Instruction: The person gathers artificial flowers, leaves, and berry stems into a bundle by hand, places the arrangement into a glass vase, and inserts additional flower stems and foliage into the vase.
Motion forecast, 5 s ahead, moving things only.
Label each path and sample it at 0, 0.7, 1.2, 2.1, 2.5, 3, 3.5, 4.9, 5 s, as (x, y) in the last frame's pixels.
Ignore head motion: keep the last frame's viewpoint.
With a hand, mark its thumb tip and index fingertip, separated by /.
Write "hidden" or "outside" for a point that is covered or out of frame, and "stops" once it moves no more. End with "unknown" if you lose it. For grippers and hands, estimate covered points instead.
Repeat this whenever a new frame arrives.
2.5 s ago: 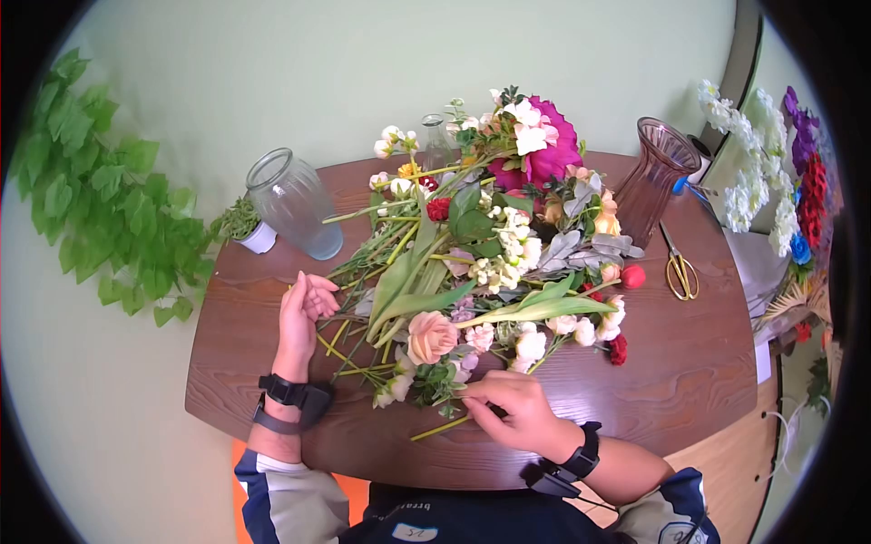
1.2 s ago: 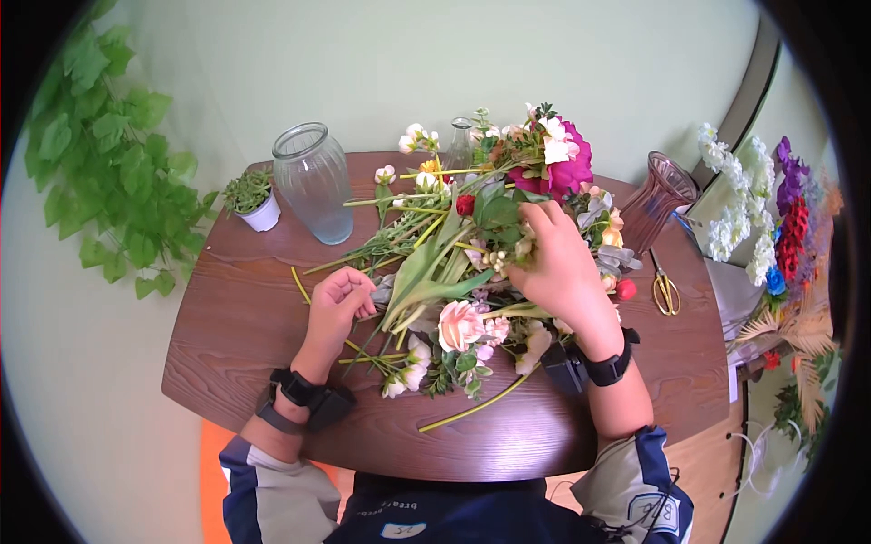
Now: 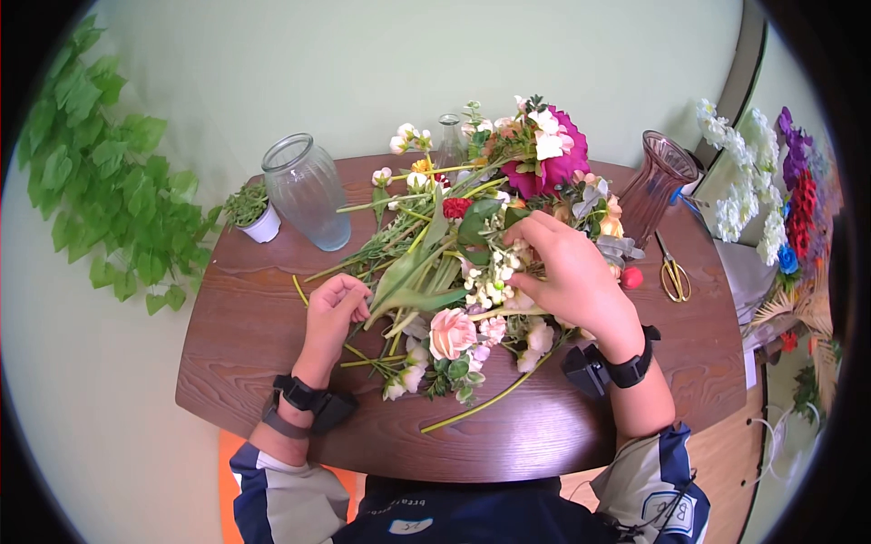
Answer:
white berry stem with dark green leaves: (491, 265) (507, 276) (486, 294) (461, 299) (436, 312) (446, 307) stops
red carnation with dark green stem: (456, 208) (468, 213) (445, 221) (387, 200) (315, 199) (366, 209) (356, 207) (363, 209) (368, 209)
cream flower sprig with curved yellow-green stem: hidden (524, 332) hidden hidden hidden hidden (486, 332) stops
left hand: (362, 286)/(366, 292) (358, 283)/(363, 290) (397, 320)/(395, 295) (386, 303)/(386, 294) (349, 286)/(346, 277) (372, 293)/(367, 282) (364, 292)/(362, 281) (351, 297)/(346, 276) (354, 294)/(350, 278)
right hand: (518, 277)/(519, 244) (561, 275)/(558, 244) (535, 276)/(507, 257) (498, 295)/(476, 257) (489, 308)/(472, 289) (517, 310)/(498, 268) (538, 415)/(526, 398) (425, 481)/(407, 454) (380, 495)/(361, 468)

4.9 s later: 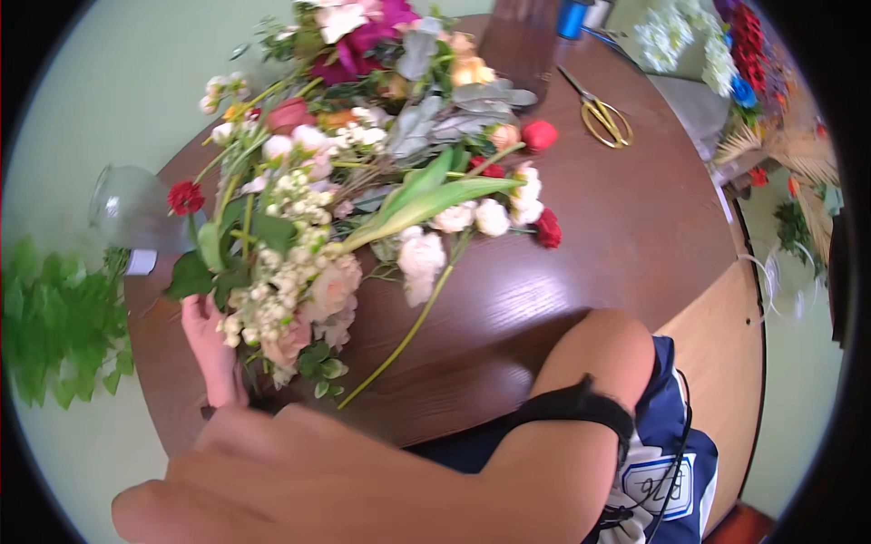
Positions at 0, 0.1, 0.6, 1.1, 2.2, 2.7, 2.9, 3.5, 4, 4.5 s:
white berry stem with dark green leaves: (272, 272) (272, 272) (272, 272) (267, 294) (320, 95) (349, 117) (327, 155) (271, 280) (266, 320) (206, 313)
red carnation with dark green stem: (185, 199) (185, 197) (181, 201) (143, 213) (137, 206) (217, 181) (200, 174) (187, 190) stops
cream flower sprig with curved yellow-green stem: (333, 286) (333, 286) (333, 286) hidden hidden hidden (427, 238) (344, 324) (315, 354) (256, 358)
left hand: (219, 291)/(206, 272) (217, 289)/(207, 274) (224, 283)/(215, 273) (195, 286)/(198, 277) (188, 290)/(183, 268) (226, 294)/(216, 260) (213, 295)/(199, 264) (252, 320)/(246, 291) (223, 336)/(224, 311) (216, 342)/(219, 304)
right hand: (256, 535)/(201, 525) outside/(183, 538) (279, 540)/(192, 542) (298, 295)/(238, 245) (337, 80)/outside (327, 100)/outside (292, 149)/(260, 32) (282, 267)/(194, 208) (308, 383)/(189, 245) (297, 359)/(212, 294)

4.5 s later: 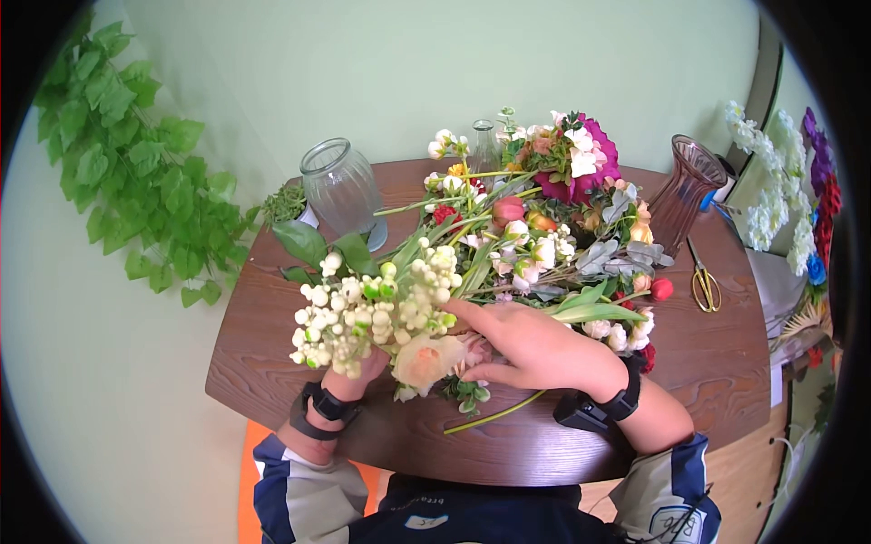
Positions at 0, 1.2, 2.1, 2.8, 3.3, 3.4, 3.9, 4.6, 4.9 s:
white berry stem with dark green leaves: (370, 306) (378, 297) (405, 280) (297, 294) (388, 284) (400, 286) (395, 284) (364, 286) (369, 294)
cream flower sprig with curved yellow-green stem: (429, 360) (551, 320) (730, 262) (639, 250) (627, 285) (622, 291) stops
white three-bloom flower sprig: (529, 250) (529, 250) (529, 250) (529, 250) (529, 250) (529, 250) (546, 235) (570, 213) (537, 240)
left hand: (379, 333)/(394, 307) (358, 327)/(370, 303) (366, 306)/(375, 288) (308, 296)/(326, 310) (381, 301)/(391, 318) (391, 306)/(400, 325) (393, 302)/(399, 322) (368, 301)/(369, 326) (367, 303)/(376, 321)
right hand: (474, 373)/(445, 299) (526, 261)/(530, 255) (682, 184)/(640, 178) (582, 207)/(552, 206) (535, 236)/(538, 238) (523, 258)/(529, 235) (510, 318)/(496, 301) (600, 256)/(583, 203) (574, 267)/(547, 229)

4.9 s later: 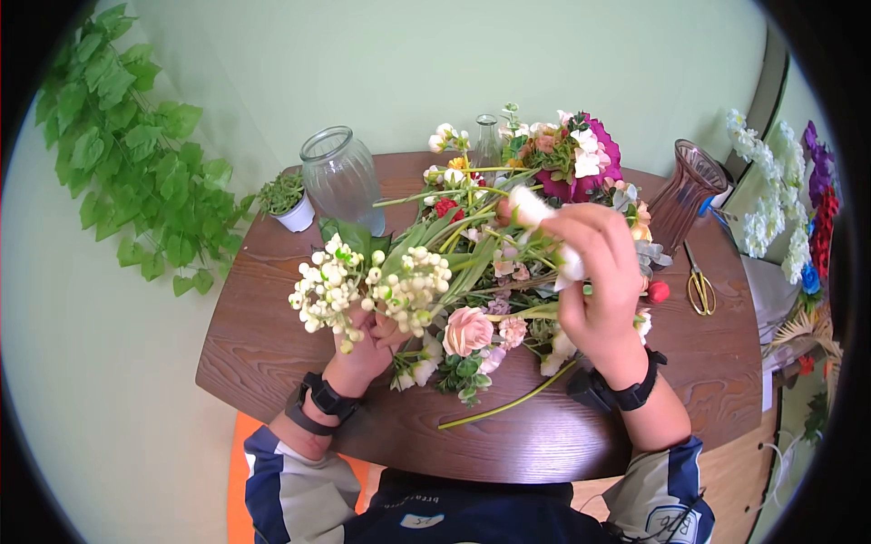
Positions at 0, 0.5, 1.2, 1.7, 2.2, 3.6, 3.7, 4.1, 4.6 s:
white berry stem with dark green leaves: (367, 286) (365, 289) (370, 284) (369, 278) (369, 278) (408, 289) (408, 291) (387, 290) (358, 277)
white three-bloom flower sprig: (548, 234) (508, 301) (503, 304) (523, 259) (536, 255) (504, 252) (508, 249) (486, 266) (437, 263)
left hand: (365, 295)/(374, 314) (362, 293)/(379, 304) (370, 297)/(373, 320) (369, 294)/(378, 318) (368, 292)/(378, 314) (385, 296)/(410, 282) (384, 299)/(414, 288) (369, 306)/(388, 297) (358, 287)/(381, 303)
right hand: (579, 264)/(555, 224) (526, 283)/(512, 260) (519, 322)/(507, 277) (542, 268)/(527, 254) (580, 213)/(573, 208) (523, 286)/(513, 278) (523, 286)/(514, 277) (496, 319)/(508, 284) (469, 350)/(473, 309)

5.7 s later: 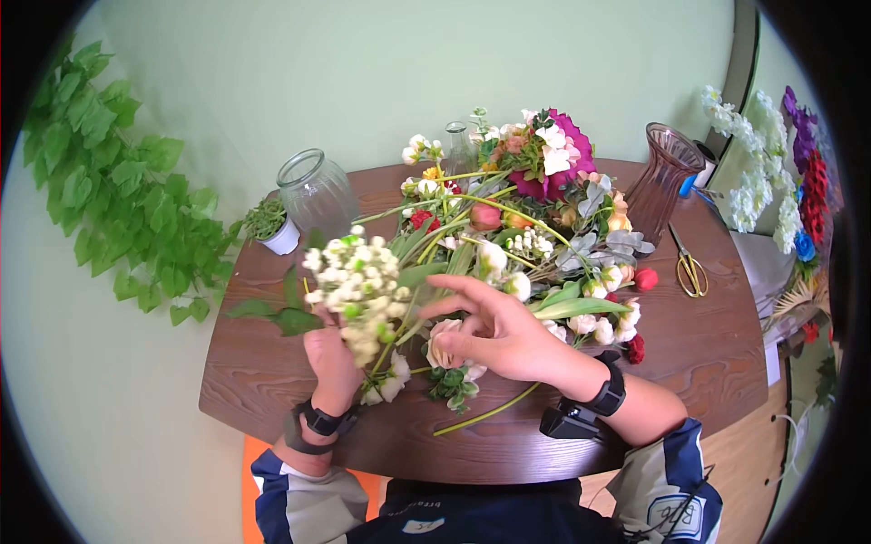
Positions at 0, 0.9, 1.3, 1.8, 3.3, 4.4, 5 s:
white berry stem with dark green leaves: (351, 290) (323, 275) (305, 287) (292, 296) (304, 288) (269, 320) (264, 293)
white berry stem with green leaves: (531, 245) (531, 245) (519, 249) (530, 194) (478, 276) (420, 284) (382, 375)
left hand: (327, 306)/(343, 304) (343, 308)/(360, 288) (343, 309)/(348, 303) (337, 315)/(336, 300) (347, 306)/(348, 292) (322, 325)/(341, 330) (310, 302)/(324, 314)
right hand: (442, 339)/(432, 286) (531, 253)/(535, 216) (538, 253)/(533, 243) (563, 214)/(557, 202) (517, 363)/(499, 340) (473, 314)/(470, 269) (447, 354)/(428, 324)

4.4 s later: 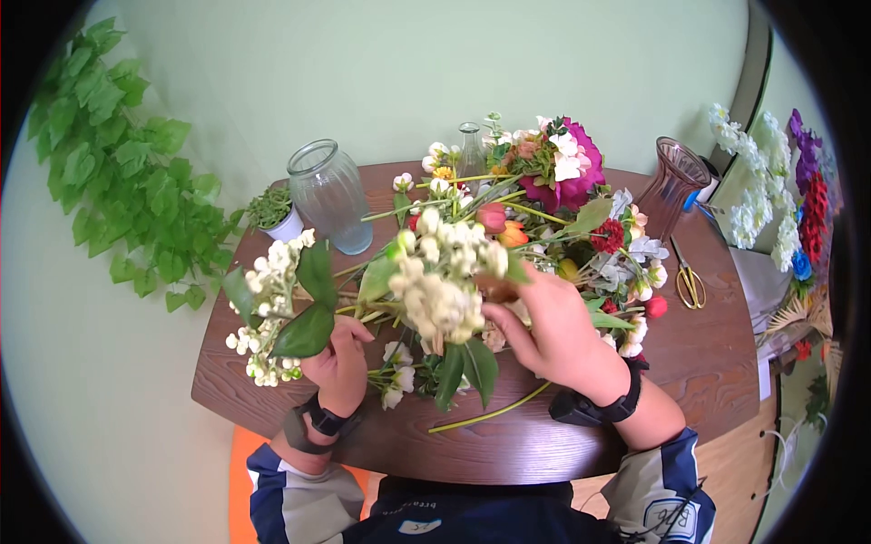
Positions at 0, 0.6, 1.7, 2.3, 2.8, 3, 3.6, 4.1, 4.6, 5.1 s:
white berry stem with dark green leaves: (276, 310) (271, 282) (321, 265) (315, 272) (317, 279) (338, 281) (382, 304) (389, 286) (366, 300) (424, 267)
white berry stem with green leaves: (446, 279) (395, 371) (412, 363) (451, 363) (460, 362) (466, 396) (477, 442) (616, 263) (543, 318) (620, 265)
white bud stem with light green leaves: hidden hidden (483, 302) (655, 181) (633, 194) stops
left hand: (331, 318)/(349, 323) (318, 294)/(332, 307) (350, 286)/(364, 305) (362, 299)/(377, 307) (376, 314)/(386, 308) (389, 333)/(398, 322) (424, 364)/(429, 363) (416, 347)/(417, 343) (403, 342)/(433, 353) (389, 315)/(415, 299)
right hand: (488, 313)/(489, 267) (458, 352)/(442, 321) (484, 290)/(481, 276) (544, 226)/(581, 201) (473, 307)/(467, 257) (451, 358)/(427, 312) (458, 393)/(423, 391) (538, 258)/(509, 258) (473, 336)/(456, 327) (552, 264)/(522, 265)

